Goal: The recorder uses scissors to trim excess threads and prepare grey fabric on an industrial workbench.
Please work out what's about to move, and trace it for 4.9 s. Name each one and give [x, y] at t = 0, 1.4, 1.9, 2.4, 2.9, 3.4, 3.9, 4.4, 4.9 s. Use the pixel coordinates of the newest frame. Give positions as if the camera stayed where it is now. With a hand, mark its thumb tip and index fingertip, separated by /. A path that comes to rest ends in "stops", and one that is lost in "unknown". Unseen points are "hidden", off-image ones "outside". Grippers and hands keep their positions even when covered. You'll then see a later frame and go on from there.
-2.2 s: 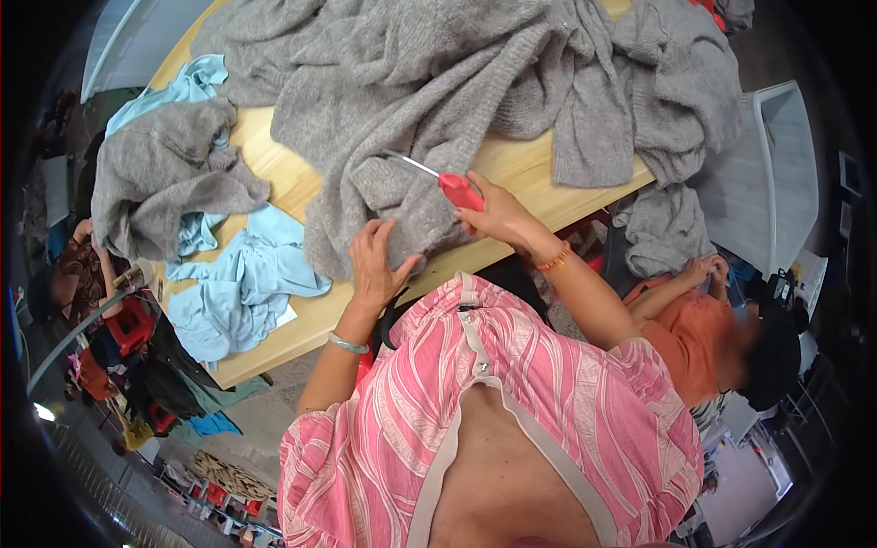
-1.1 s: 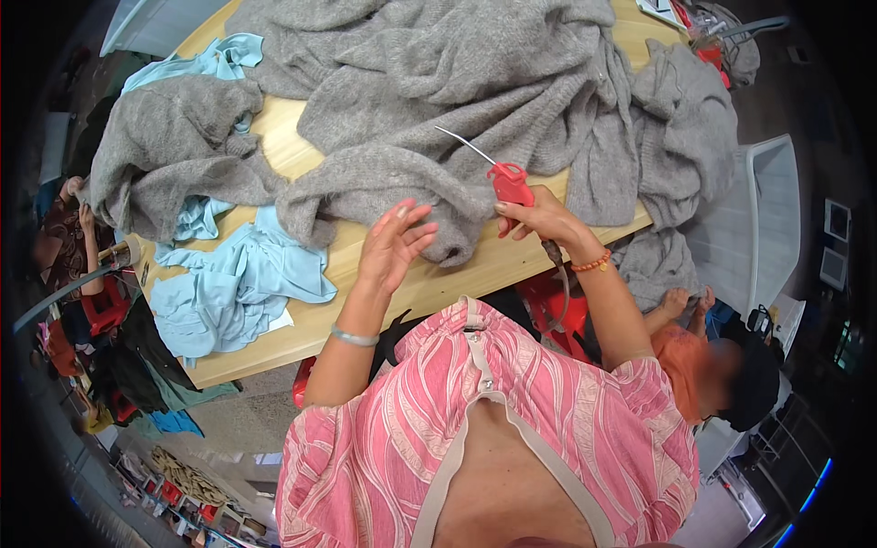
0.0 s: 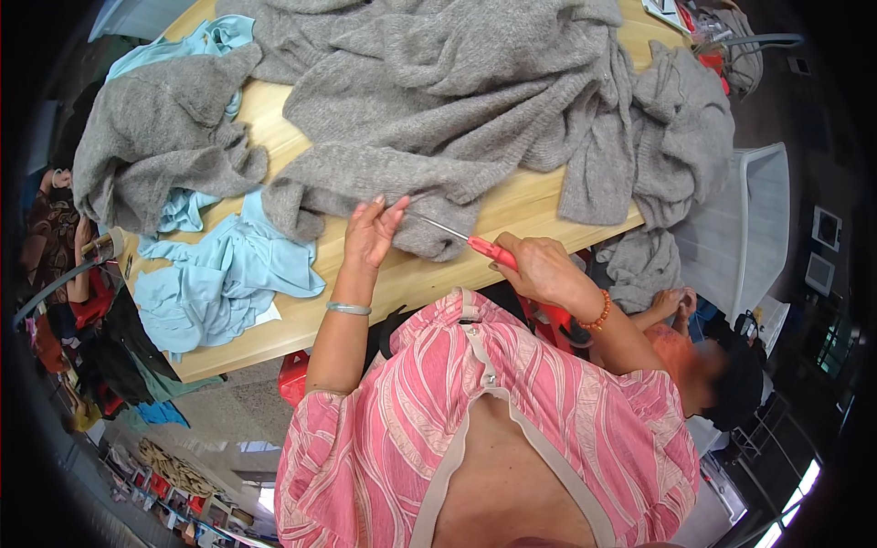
red-handled tool with long metal tip: [476, 242] [528, 233] [610, 192] [604, 169] [634, 170] [554, 215] [538, 202] [543, 213] [482, 253]
grey knit sweater: [391, 171] [398, 168] [457, 133] [486, 105] [557, 131] [402, 183] [408, 192] [408, 212] [413, 198]
left hand: [375, 197]/[376, 203] [445, 232]/[441, 249] [571, 60]/[592, 44] [531, 43]/[529, 57] outside [293, 180]/[300, 171] [398, 128]/[387, 109] [408, 271]/[410, 255] [419, 220]/[424, 203]
right hand: [502, 263]/[511, 252] [533, 261]/[540, 250] [609, 216]/[612, 213] [614, 205]/[616, 194] [634, 209]/[638, 191] [562, 243]/[568, 234] [548, 230]/[556, 223] [556, 233]/[567, 228] [516, 274]/[523, 259]

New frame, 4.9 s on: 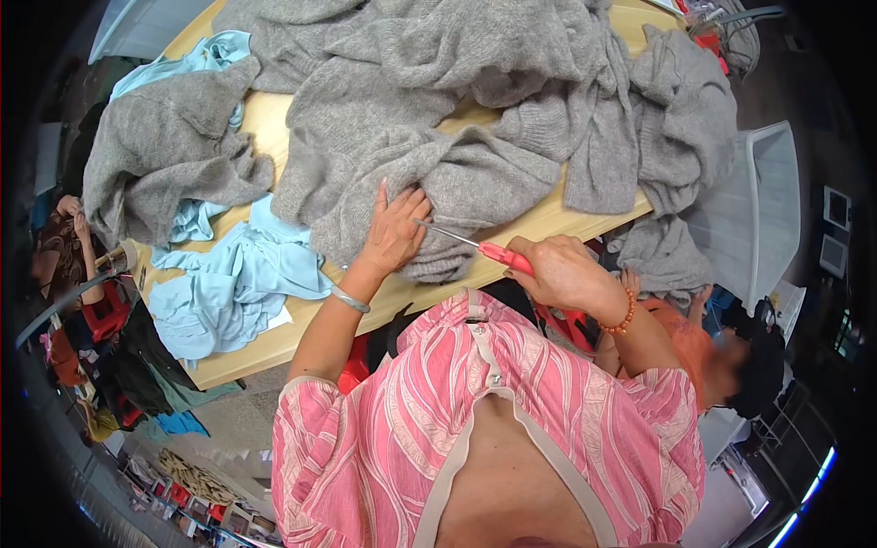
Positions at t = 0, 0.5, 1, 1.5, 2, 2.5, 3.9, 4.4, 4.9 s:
red-handled tool with long metal tip: [486, 248] [484, 254] [488, 282] [642, 218] [751, 167] [663, 144] [520, 222] [541, 250] [516, 253]
grey knit sweater: [418, 199] [398, 197] [410, 188] [574, 174] [774, 127] [692, 118] stops
grey knit sweater: [473, 48] [473, 48] [473, 48] [473, 48] [473, 48] [545, 13] [459, 122] [462, 114] [461, 87]
left hand: [424, 220]/[427, 203] [417, 230]/[416, 214] [380, 223]/[359, 187] [592, 261]/[611, 210] [720, 108]/[726, 66] [503, 76]/[513, 46] [502, 238]/[508, 211] [432, 179]/[439, 159] [446, 184]/[448, 175]
right hand: [522, 267]/[528, 251] [519, 274]/[525, 259] [519, 295]/[519, 290] [602, 236]/[613, 205] [734, 172]/[732, 171] [659, 166]/[661, 153] [540, 247]/[544, 234] [556, 268]/[562, 260] [537, 276]/[539, 263]

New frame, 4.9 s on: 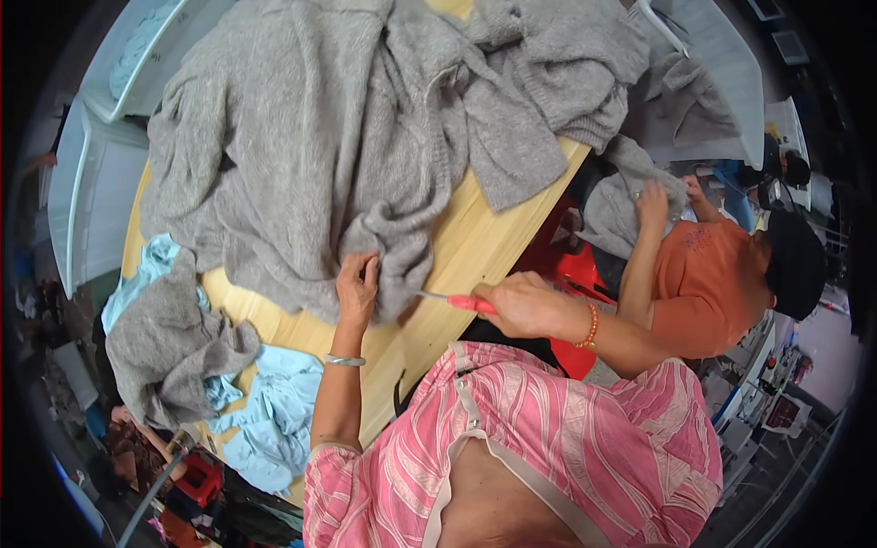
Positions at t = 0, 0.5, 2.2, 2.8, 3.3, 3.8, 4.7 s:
red-handled tool with long metal tip: [456, 300] [503, 221] [471, 122] [479, 117] [440, 126] [474, 197] [495, 228]
grey knit sweater: [336, 178] [324, 159] [325, 177] [331, 164] [336, 179] [337, 198] [346, 222]
left hand: [378, 265]/[375, 257] [392, 265]/[394, 244] [339, 152]/[341, 149] [350, 75]/[350, 73] [355, 94]/[364, 93] [385, 165]/[387, 163] [402, 303]/[381, 267]
right hand: [487, 309]/[485, 294] [520, 239]/[518, 222] [493, 147]/[493, 133] [502, 137]/[501, 125] [478, 141]/[477, 130] [509, 212]/[510, 204] [512, 246]/[504, 230]

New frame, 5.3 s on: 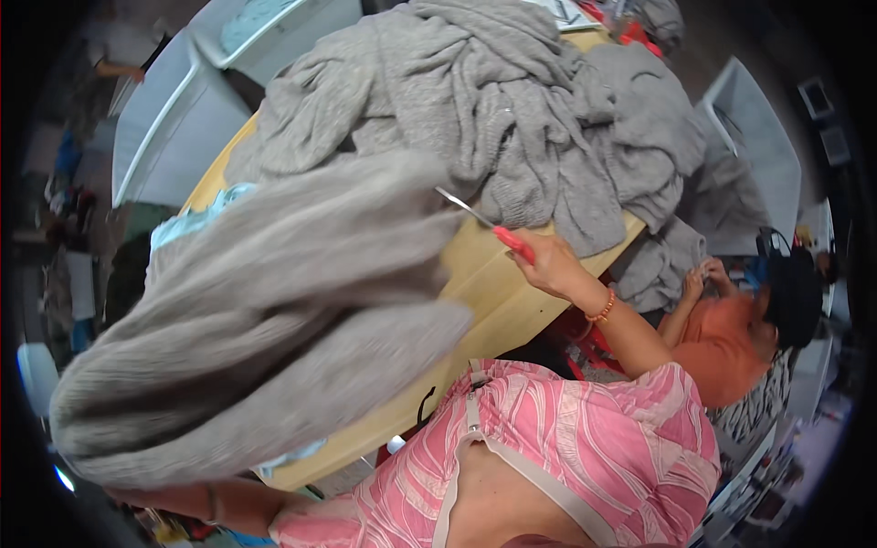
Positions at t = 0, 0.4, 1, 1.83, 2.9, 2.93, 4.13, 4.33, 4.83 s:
red-handled tool with long metal tip: [502, 233] [502, 236] [561, 204] [571, 204] [555, 221] [555, 219] [500, 143] [411, 114] [426, 70]
grey knit sweater: [260, 329] [218, 346] [231, 333] stops
grey knit sweater with white label: [425, 123] [425, 123] [478, 93] [518, 118] [501, 124] [500, 125] [491, 208] [497, 207] [473, 202]
left hand: [122, 410]/[104, 398] [103, 290]/[95, 299] [478, 161]/[475, 119] [496, 229]/[484, 190] [491, 191]/[469, 162] [490, 189]/[470, 160] [514, 299]/[509, 294] [441, 257]/[421, 248] [362, 252]/[361, 240]
right hand: [508, 254]/[508, 238] [508, 257]/[510, 240] [568, 222]/[571, 215] [584, 222]/[585, 214] [571, 238]/[573, 231] [571, 237]/[573, 230] [509, 171]/[518, 154] [417, 145]/[437, 127] [439, 93]/[443, 94]

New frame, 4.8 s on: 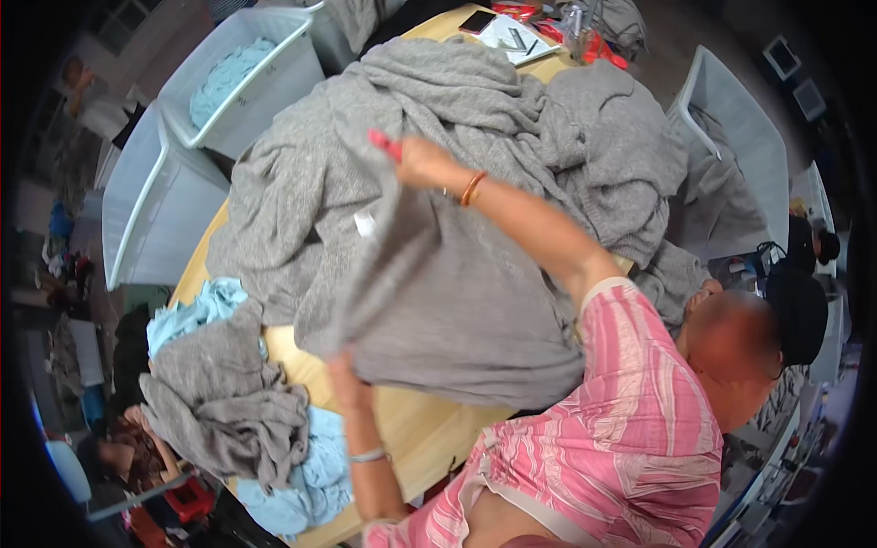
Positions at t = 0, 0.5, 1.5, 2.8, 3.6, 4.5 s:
red-handled tool with long metal tip: [381, 141] [579, 236] [402, 274] [556, 273] [548, 304] [576, 328]
grey knit sweater with white label: [445, 301] [454, 299] [447, 306] [470, 303] [473, 294] [444, 348]
left hand: [345, 346]/[344, 331] [396, 448]/[395, 418] [454, 300]/[446, 292] [474, 258]/[471, 259] [461, 265]/[466, 268] [411, 406]/[378, 397]
right hand: [399, 165]/[404, 163] [569, 273]/[563, 248] [419, 286]/[407, 271] [581, 292]/[568, 272] [579, 314]/[570, 305] [587, 350]/[582, 329]

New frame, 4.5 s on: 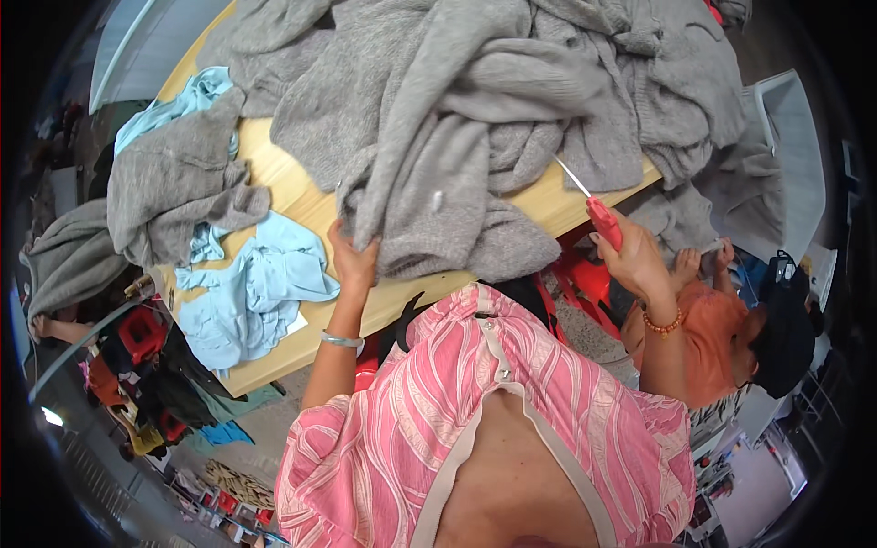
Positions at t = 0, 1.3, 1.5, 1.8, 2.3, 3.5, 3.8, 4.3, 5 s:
red-handled tool with long metal tip: [595, 205] [519, 152] [561, 133] [613, 136] [631, 148] [619, 189] [608, 185] [577, 196] [605, 169]
grey knit sweater with white label: [438, 178] [219, 195] [242, 171] stops
grey knit sweater with ribbed hem: outside outside outside outside outside [572, 29] [568, 51] [545, 57] [567, 51]
left hand: [381, 235]/[347, 217] [73, 228]/[70, 227] [188, 88]/[164, 77] [547, 39]/outside [513, 29]/[542, 16] [557, 152]/[568, 127] [535, 167]/[535, 139] [521, 153]/[531, 129] [489, 44]/[485, 42]
right hand: [599, 234]/[600, 211] [531, 182]/[531, 161] [562, 160]/[567, 146] [611, 158]/[615, 144] [627, 165]/[629, 148] [616, 210]/[622, 191] [612, 206]/[616, 194] [587, 227]/[591, 216] [613, 193]/[614, 175]

